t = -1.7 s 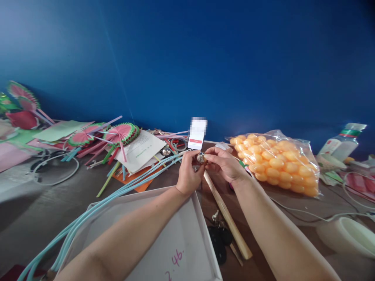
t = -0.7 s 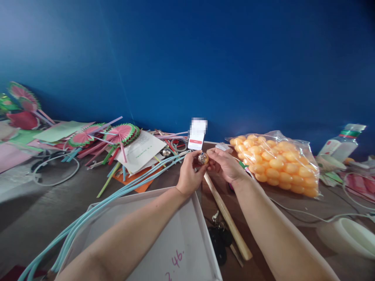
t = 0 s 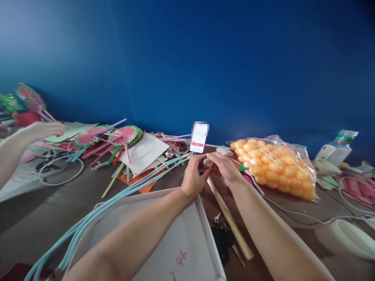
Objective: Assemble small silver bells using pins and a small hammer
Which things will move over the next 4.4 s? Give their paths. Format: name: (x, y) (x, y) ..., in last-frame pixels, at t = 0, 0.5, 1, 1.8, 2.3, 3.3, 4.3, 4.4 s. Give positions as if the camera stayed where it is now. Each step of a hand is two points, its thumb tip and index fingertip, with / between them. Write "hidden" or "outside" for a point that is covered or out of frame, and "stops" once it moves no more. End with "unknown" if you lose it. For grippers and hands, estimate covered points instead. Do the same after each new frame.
small silver bell on an orange bead: (207, 162) (199, 156) (196, 156) (200, 159) (201, 161) stops
small wooden-handled hammer: (228, 215) (228, 215) (226, 215) (236, 198) (234, 201) stops
left hand: (209, 169)/(206, 156) (204, 162)/(197, 151) (202, 160)/(194, 151) (202, 164)/(199, 155) (203, 165)/(200, 155) (205, 166)/(204, 156) stops
right hand: (207, 153)/(208, 158) (204, 152)/(205, 161) (212, 192)/(215, 188) (227, 186)/(227, 167) (223, 190)/(222, 171) (225, 189)/(224, 169) stops

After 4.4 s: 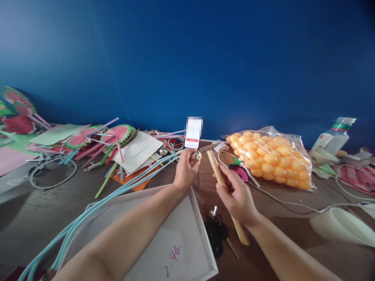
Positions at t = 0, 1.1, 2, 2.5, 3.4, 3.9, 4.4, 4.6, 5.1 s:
small silver bell on an orange bead: (196, 156) (194, 155) (194, 155) (194, 155) (188, 152) (206, 160) (215, 169) stops
small wooden-handled hammer: (226, 194) (224, 196) (224, 196) (224, 196) (223, 201) (222, 209) stops
left hand: (198, 161)/(196, 151) (197, 160)/(193, 151) (198, 159)/(193, 150) (198, 159)/(193, 150) (192, 155)/(185, 147) (208, 166)/(205, 154) (214, 177)/(217, 163) stops
right hand: (218, 184)/(218, 164) (217, 185)/(215, 166) (217, 186)/(218, 166) (216, 186)/(215, 166) (215, 189)/(209, 173) (212, 179)/(215, 164) (216, 176)/(215, 163) stops

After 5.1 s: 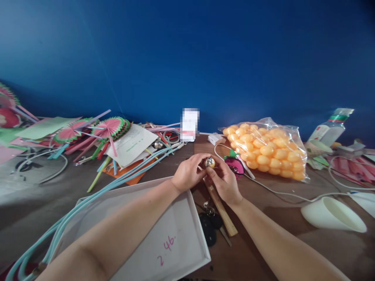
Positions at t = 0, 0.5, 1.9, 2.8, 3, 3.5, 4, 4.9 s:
small silver bell on an orange bead: (210, 163) (211, 160) (208, 161) (209, 159) (203, 152) (203, 152) (203, 154) (198, 149)
left hand: (209, 169)/(212, 157) (204, 161)/(206, 150) (210, 162)/(210, 155) (211, 164)/(210, 154) (207, 155)/(203, 148) (206, 156)/(202, 148) (205, 158)/(202, 149) (201, 153)/(197, 145)
right hand: (209, 169)/(209, 157) (210, 169)/(212, 154) (207, 169)/(209, 155) (210, 166)/(210, 154) (211, 168)/(212, 153) (231, 159)/(229, 158) (230, 169)/(227, 168) (213, 147)/(215, 150)

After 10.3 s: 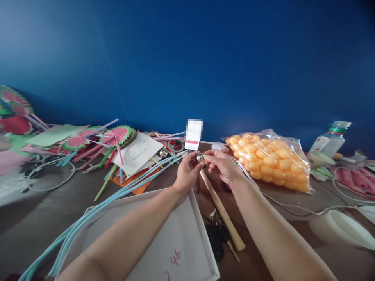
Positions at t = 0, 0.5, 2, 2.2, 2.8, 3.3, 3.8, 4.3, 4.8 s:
left hand: (205, 162)/(199, 153) (206, 163)/(201, 153) (204, 160)/(201, 151) (204, 161)/(201, 150) (204, 160)/(201, 151) (201, 157)/(198, 152) (199, 156)/(196, 153) stops
right hand: (204, 156)/(205, 154) (205, 156)/(202, 154) (207, 152)/(202, 152) (204, 154)/(202, 153) (204, 153)/(201, 154) (205, 152)/(200, 155) (199, 158)/(196, 154) (195, 165)/(196, 153) (195, 163)/(196, 153)

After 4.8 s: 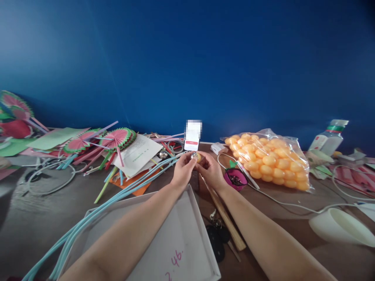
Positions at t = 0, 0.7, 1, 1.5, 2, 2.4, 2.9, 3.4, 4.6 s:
small silver bell on an orange bead: (196, 157) (198, 156) (191, 154) (187, 155) (188, 155) (190, 158) (196, 159) stops
left hand: (198, 156)/(196, 153) (196, 155)/(196, 150) (189, 152)/(188, 151) (184, 152)/(183, 151) (184, 153)/(184, 151) (189, 155)/(189, 154) (198, 157)/(195, 154) stops
right hand: (195, 164)/(196, 153) (195, 163)/(197, 151) (193, 168)/(196, 158) (201, 178)/(205, 178) (202, 170)/(205, 176) (211, 168)/(210, 172) (211, 170)/(209, 169) stops

